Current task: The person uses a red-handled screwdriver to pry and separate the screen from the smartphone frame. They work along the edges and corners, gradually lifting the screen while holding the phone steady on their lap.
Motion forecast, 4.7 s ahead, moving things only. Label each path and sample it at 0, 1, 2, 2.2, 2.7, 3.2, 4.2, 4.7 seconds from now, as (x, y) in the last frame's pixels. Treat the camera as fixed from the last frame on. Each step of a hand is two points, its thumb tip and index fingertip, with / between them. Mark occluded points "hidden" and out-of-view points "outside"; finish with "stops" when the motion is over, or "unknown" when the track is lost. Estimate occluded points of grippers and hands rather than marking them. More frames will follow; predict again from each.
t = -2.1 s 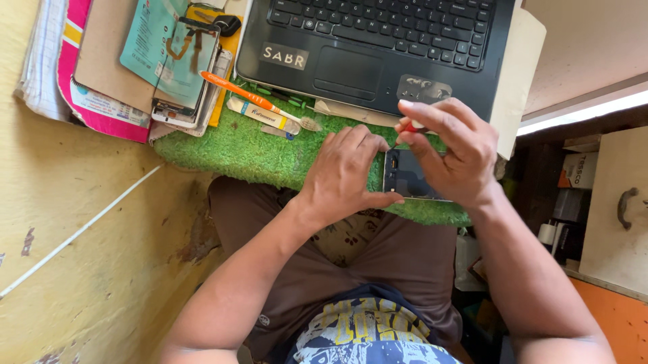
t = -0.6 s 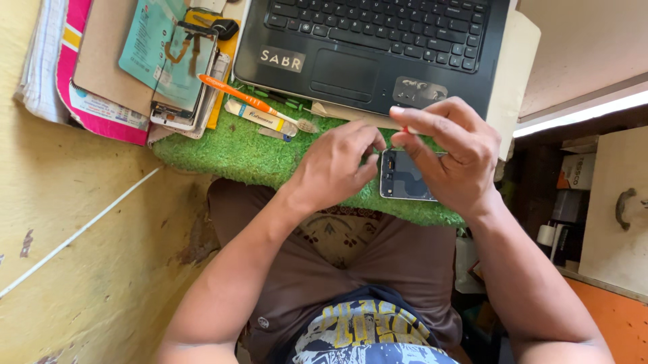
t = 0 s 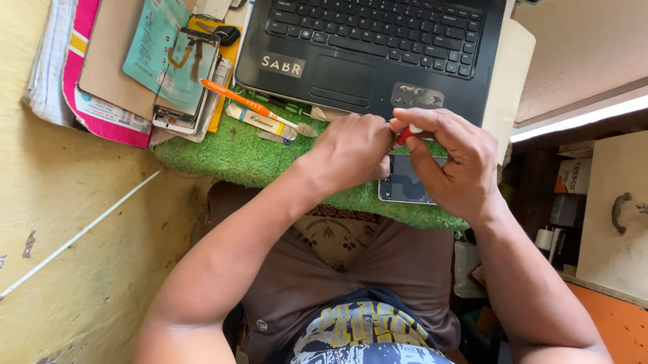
red-handled screwdriver: (405, 134) (436, 138) (423, 164) (419, 168) (407, 170) (409, 168) (402, 179) (405, 178)
left hand: (379, 160)/(378, 150) (371, 160)/(363, 151) (388, 207)/(393, 143) (387, 208)/(393, 145) (388, 208)/(391, 148) (385, 207)/(393, 149) (384, 207)/(386, 172) (385, 207)/(388, 172)
right hand: (412, 135)/(402, 113) (442, 133)/(443, 109) (413, 171)/(428, 139) (407, 171)/(422, 140) (398, 176)/(402, 148) (408, 165)/(405, 142) (391, 182)/(401, 160) (405, 176)/(403, 156)

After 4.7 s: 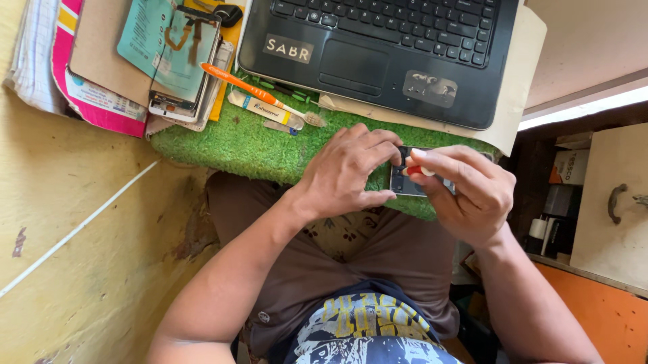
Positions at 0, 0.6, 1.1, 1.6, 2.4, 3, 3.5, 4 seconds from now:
red-handled screwdriver: (414, 170) (409, 178) (412, 174) (412, 173) (416, 172) (435, 172) (431, 171) (429, 173)
left hand: (390, 199)/(393, 163) (391, 198)/(394, 163) (391, 185)/(389, 170) (391, 196)/(389, 166) (392, 203)/(394, 157) (387, 192)/(390, 154) stops
right hand: (413, 168)/(414, 148) (394, 185)/(407, 161) (402, 172)/(412, 151) (418, 178)/(416, 158) (417, 186)/(418, 157) (433, 171)/(444, 149) (429, 173)/(440, 150) (424, 174)/(436, 153)

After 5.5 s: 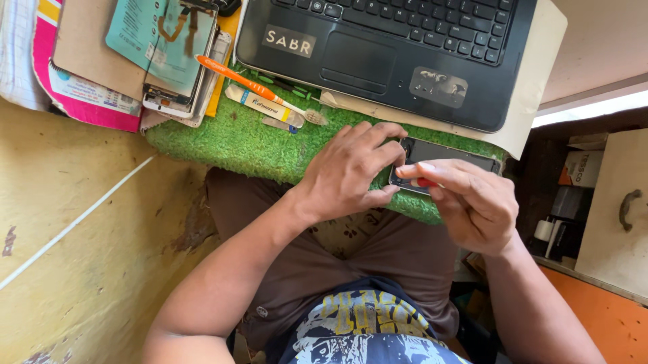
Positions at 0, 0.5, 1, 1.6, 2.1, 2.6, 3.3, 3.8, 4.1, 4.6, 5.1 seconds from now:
red-handled screwdriver: (423, 182) (420, 184) (421, 181) (440, 181) (454, 171) (460, 177) (433, 175) (427, 175) (424, 179) (422, 183) (409, 183)
left hand: (393, 189)/(398, 157) (391, 184)/(397, 175) (398, 190)/(399, 177) (400, 177)/(396, 176) (390, 163)/(385, 155) (398, 87)/(398, 85) (381, 188)/(403, 137) (381, 191)/(405, 128) (383, 190)/(405, 128) (384, 190)/(405, 130) (384, 188)/(406, 134)
right hand: (432, 188)/(426, 170) (430, 187)/(424, 170) (419, 196)/(429, 171) (438, 183)/(454, 167) (475, 161)/(485, 145) (477, 169)/(487, 155) (437, 174)/(448, 152) (425, 174)/(440, 154) (419, 180)/(436, 160) (415, 181)/(435, 165) (406, 213)/(407, 189)

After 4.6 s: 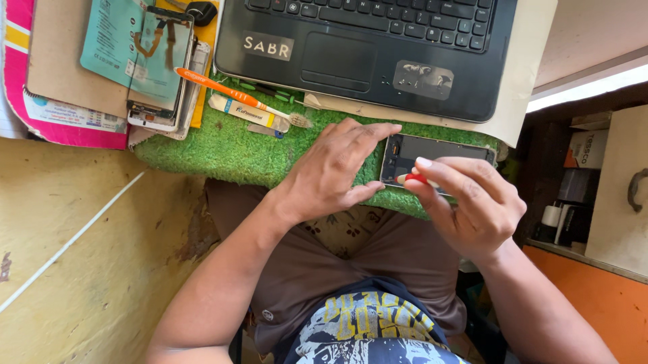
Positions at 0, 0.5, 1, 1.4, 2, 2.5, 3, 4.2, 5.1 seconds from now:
red-handled screwdriver: (415, 179) (402, 179) (388, 180) (378, 180) (397, 178) (406, 177) (404, 180) (408, 177) (442, 162)
left hand: (380, 187)/(395, 125) (380, 185)/(397, 129) (386, 186)/(396, 129) (381, 189)/(387, 131) (386, 180)/(393, 131) (375, 183)/(378, 165) (379, 177)/(380, 168) (382, 179)/(384, 171) (373, 175)/(371, 168)
right hand: (409, 177)/(426, 160) (401, 211)/(398, 187) (395, 199)/(373, 174) (379, 187)/(356, 165) (399, 178)/(401, 159) (414, 180)/(414, 162) (397, 185)/(407, 165) (407, 175)/(418, 161) (454, 153)/(480, 131)

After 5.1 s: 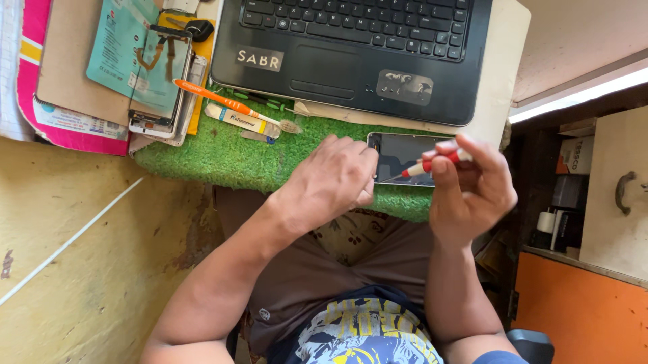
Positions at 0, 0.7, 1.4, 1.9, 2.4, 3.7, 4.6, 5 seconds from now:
red-handled screwdriver: (428, 166) (419, 157) (411, 159) (406, 157) (405, 157) (577, 95) (490, 138) (418, 154)
smartphone with pale pink back: (419, 160) (419, 160) (419, 160) (419, 160) (419, 160) (415, 159) (394, 149) (391, 150)
left hand: (365, 181)/(362, 174) (362, 175)/(359, 171) (363, 177)/(360, 176) (354, 155)/(343, 145) (365, 93)/(364, 86) (394, 190)/(392, 122) (356, 158)/(372, 131) (355, 156)/(372, 128)
right hand: (440, 156)/(463, 135) (427, 146)/(447, 123) (416, 147)/(435, 123) (410, 147)/(428, 121) (406, 148)/(422, 122) (566, 102)/(620, 60) (489, 135)/(520, 107) (436, 164)/(422, 141)

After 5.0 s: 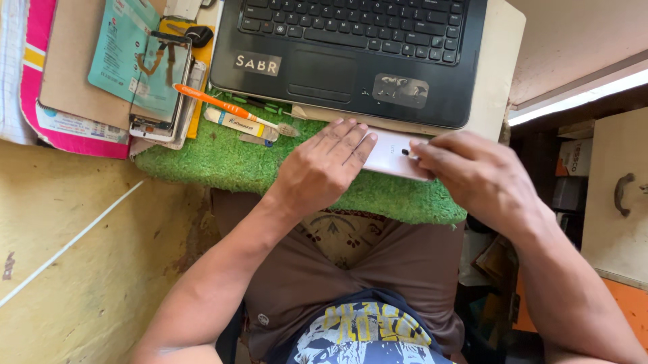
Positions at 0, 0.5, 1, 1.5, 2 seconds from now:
red-handled screwdriver: (415, 157) (466, 130) (434, 181) (419, 190) (390, 206)
smartphone with pale pink back: (388, 153) (387, 151) (353, 128) (331, 123) (318, 111)
left hand: (354, 159)/(369, 131) (352, 156)/(369, 130) (325, 162)/(328, 136) (314, 155)/(314, 131) (306, 149)/(303, 123)
right hand: (433, 166)/(419, 144) (467, 130)/(470, 113) (417, 179)/(409, 170) (410, 191)/(404, 175) (396, 197)/(389, 183)

